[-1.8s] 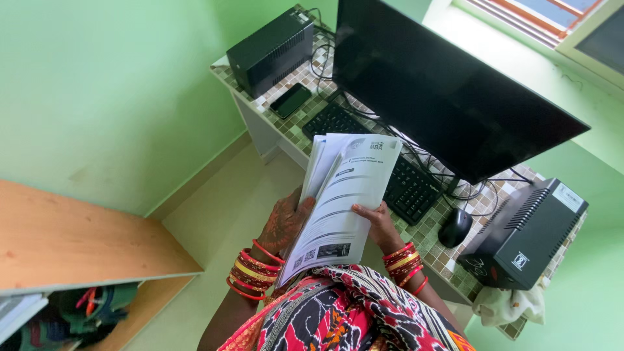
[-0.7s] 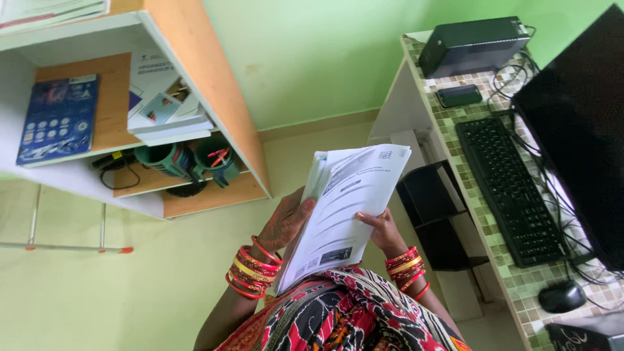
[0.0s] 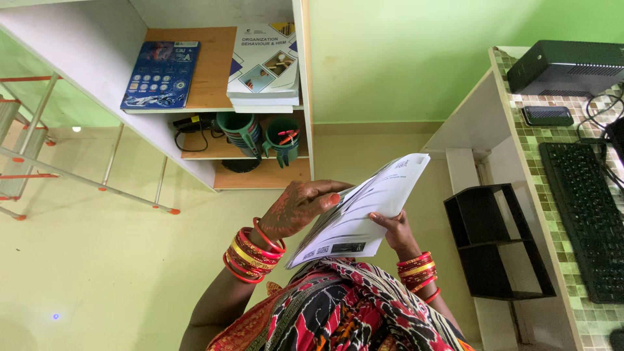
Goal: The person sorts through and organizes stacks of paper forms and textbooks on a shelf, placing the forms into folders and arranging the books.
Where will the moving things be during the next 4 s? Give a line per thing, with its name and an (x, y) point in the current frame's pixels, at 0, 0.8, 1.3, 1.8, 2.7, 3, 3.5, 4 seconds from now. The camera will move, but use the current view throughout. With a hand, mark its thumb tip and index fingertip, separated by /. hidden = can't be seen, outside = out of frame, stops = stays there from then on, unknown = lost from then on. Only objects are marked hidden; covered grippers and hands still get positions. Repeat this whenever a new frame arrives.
stack of printed evaluation forms: (363, 213) (388, 209) (375, 215) (309, 199) (192, 187) (124, 217) (75, 210) (82, 170)
blue glossy brochure: hidden (334, 186) (318, 203) (266, 217) (165, 236) (144, 209) (116, 204) (118, 196)
left hand: (338, 196)/(351, 189) (338, 188)/(345, 165) (324, 223)/(326, 200) (268, 227)/(272, 217) (153, 240)/(156, 224) (154, 221)/(169, 220) (137, 219)/(150, 219) (130, 203)/(141, 203)
right hand: (371, 216)/(371, 201) (372, 205)/(367, 190) (362, 203)/(352, 185) (317, 211)/(307, 199) (264, 185)/(258, 170) (246, 195)/(242, 180) (218, 193)/(215, 181) (208, 175)/(209, 163)

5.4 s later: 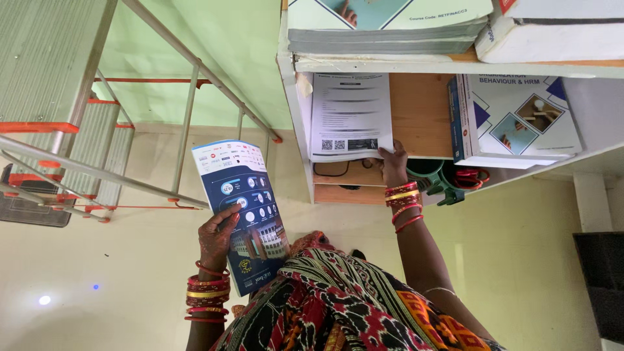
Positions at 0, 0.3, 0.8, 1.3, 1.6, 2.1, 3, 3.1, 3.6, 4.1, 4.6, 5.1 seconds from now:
stack of printed evaluation forms: (351, 112) (350, 114) (365, 103) stops
blue glossy brochure: (244, 214) (250, 209) (257, 203) (293, 207) (302, 214) (333, 219) hidden hidden hidden hidden hidden hidden
bundle of white paper forms: hidden hidden hidden hidden hidden (272, 227) (421, 263) (435, 256) (476, 278) (478, 270) (505, 271) (531, 262)
left hand: (238, 216)/(238, 206) (244, 212)/(244, 202) (262, 215)/(256, 200) (280, 238)/(236, 213) (274, 241)/(233, 230) (274, 253)/(287, 244) (356, 254)/(359, 244) (361, 246)/(370, 241) (473, 282)/(462, 274) (433, 241)/(430, 252) (401, 220)/(386, 240) (611, 318)/(619, 266)
right hand: (380, 148)/(384, 139) (378, 145)/(382, 137) (380, 162)/(391, 150) (329, 203)/(324, 189) (339, 207)/(334, 193) (370, 222)/(368, 221) (428, 265)/(426, 252) (441, 258)/(439, 244) (450, 261)/(447, 246) (460, 255)/(457, 240) (474, 240)/(473, 224) (478, 238)/(476, 221)

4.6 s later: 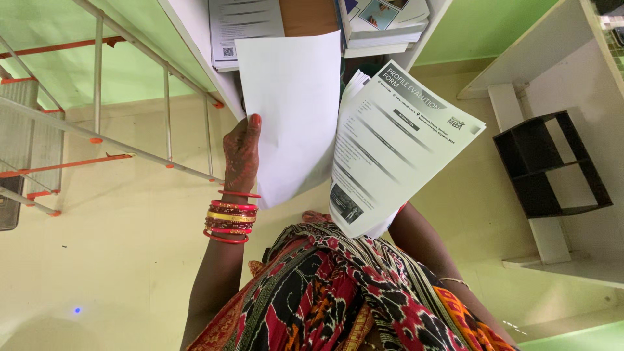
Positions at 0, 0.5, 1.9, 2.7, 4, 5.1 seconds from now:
blue glossy brochure: hidden hidden hidden (366, 168) (324, 144) (353, 161)
bundle of white paper forms: (375, 151) (386, 132) (374, 160) (322, 150) (261, 153) (271, 135)
left hand: (255, 115)/(253, 142) (412, 143)/(429, 101) (347, 165)/(334, 121) (295, 162)/(324, 162) (282, 175)/(286, 164) (288, 152)/(290, 140)
right hand: (357, 135)/(354, 119) (360, 132)/(357, 116) (358, 125)/(355, 105) (404, 148)/(402, 133) (371, 139)/(370, 137) (404, 131)/(409, 135)

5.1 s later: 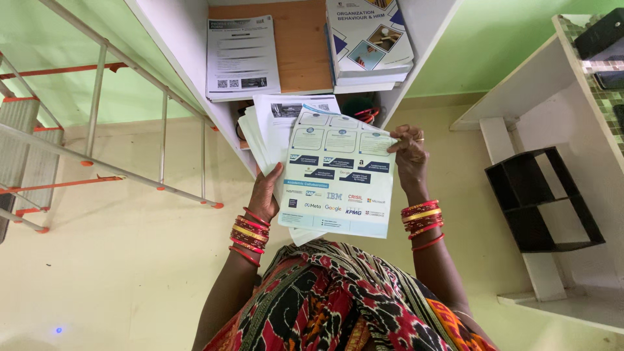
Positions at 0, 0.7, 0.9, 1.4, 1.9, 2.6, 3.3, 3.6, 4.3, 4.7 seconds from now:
blue glossy brochure: (339, 175) (358, 186) (349, 180) (302, 157) (324, 174) (357, 139) (366, 36) (366, 36) (383, 30) (378, 9)
bundle of white paper forms: (265, 151) (276, 185) (282, 178) (321, 233) (300, 218) (238, 187) (236, 128) (248, 116) (248, 119) (250, 114)
printed evaluation form sheet: (293, 109) (293, 170) (303, 167) (331, 109) (310, 104) (271, 188) (274, 129) (285, 120) (286, 124) (295, 111)
left hand: (280, 167)/(283, 157) (276, 178)/(276, 172) (289, 174)/(293, 167) (278, 179)/(286, 167) (283, 180)/(295, 172) (245, 189)/(246, 183) (246, 135)/(248, 132) (258, 121)/(259, 117) (257, 126)/(258, 122) (261, 120)/(261, 115)
right hand: (387, 150)/(391, 153) (410, 145)/(408, 146) (355, 150)/(349, 152) (294, 185)/(283, 171) (362, 167)/(363, 152) (402, 149)/(403, 145) (426, 96)/(423, 95) (387, 101)/(376, 106) (407, 75)/(405, 80) (384, 86)/(379, 94)

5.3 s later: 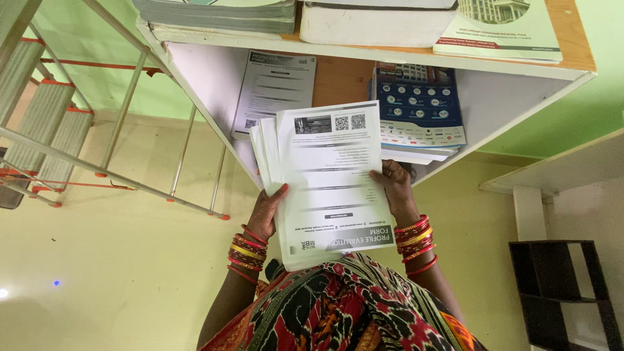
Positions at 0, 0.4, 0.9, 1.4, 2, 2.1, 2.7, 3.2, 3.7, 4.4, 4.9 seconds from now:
bundle of white paper forms: (271, 171) (285, 193) (303, 219) (272, 222) (270, 210) (273, 208) (289, 211) (277, 184) (277, 186) (278, 181) (306, 184)
printed evaluation form sheet: (333, 180) (374, 143) (340, 154) (290, 159) (318, 162) (317, 160) (322, 156) (393, 119) (421, 100) stops
left hand: (286, 188)/(288, 180) (286, 190)/(285, 183) (302, 194)/(293, 179) (266, 196)/(266, 182) (268, 188)/(268, 175) (269, 183)/(267, 170) (278, 175)/(278, 162) (270, 181)/(266, 173) (270, 185)/(266, 174) (274, 181)/(272, 170) (283, 188)/(283, 180)
right hand: (371, 174)/(372, 165) (371, 179)/(380, 169) (329, 198)/(331, 192) (415, 163)/(409, 156) (375, 182)/(374, 178) (383, 192)/(376, 183) (351, 186)/(340, 185) (410, 163)/(410, 159) (425, 127)/(424, 124) (411, 166)/(416, 163) (353, 172)/(358, 168)

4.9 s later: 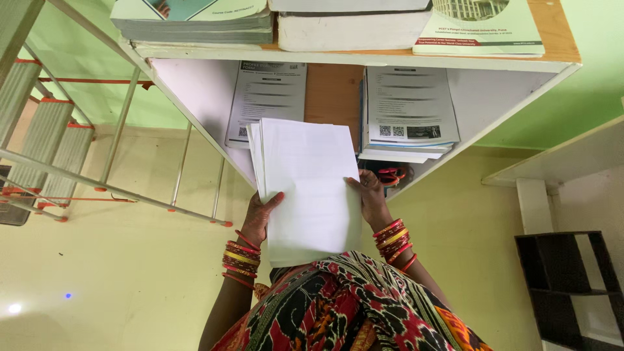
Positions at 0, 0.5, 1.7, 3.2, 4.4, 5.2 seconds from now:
bundle of white paper forms: (304, 192) (292, 195) (298, 213) (297, 214) (249, 168) (279, 187)
thin bunch of evaluation forms: (310, 190) (325, 186) (356, 143) (301, 173) (302, 181) (386, 130)
left hand: (281, 196)/(281, 189) (274, 188)/(283, 183) (271, 191)/(282, 188) (264, 191)/(279, 187) (253, 183)/(259, 173) (268, 180)/(267, 179)
right hand: (350, 178)/(355, 173) (367, 171)/(364, 169) (384, 194)/(406, 174) (349, 189)/(350, 184) (358, 198)/(348, 187) (414, 168)/(417, 160)

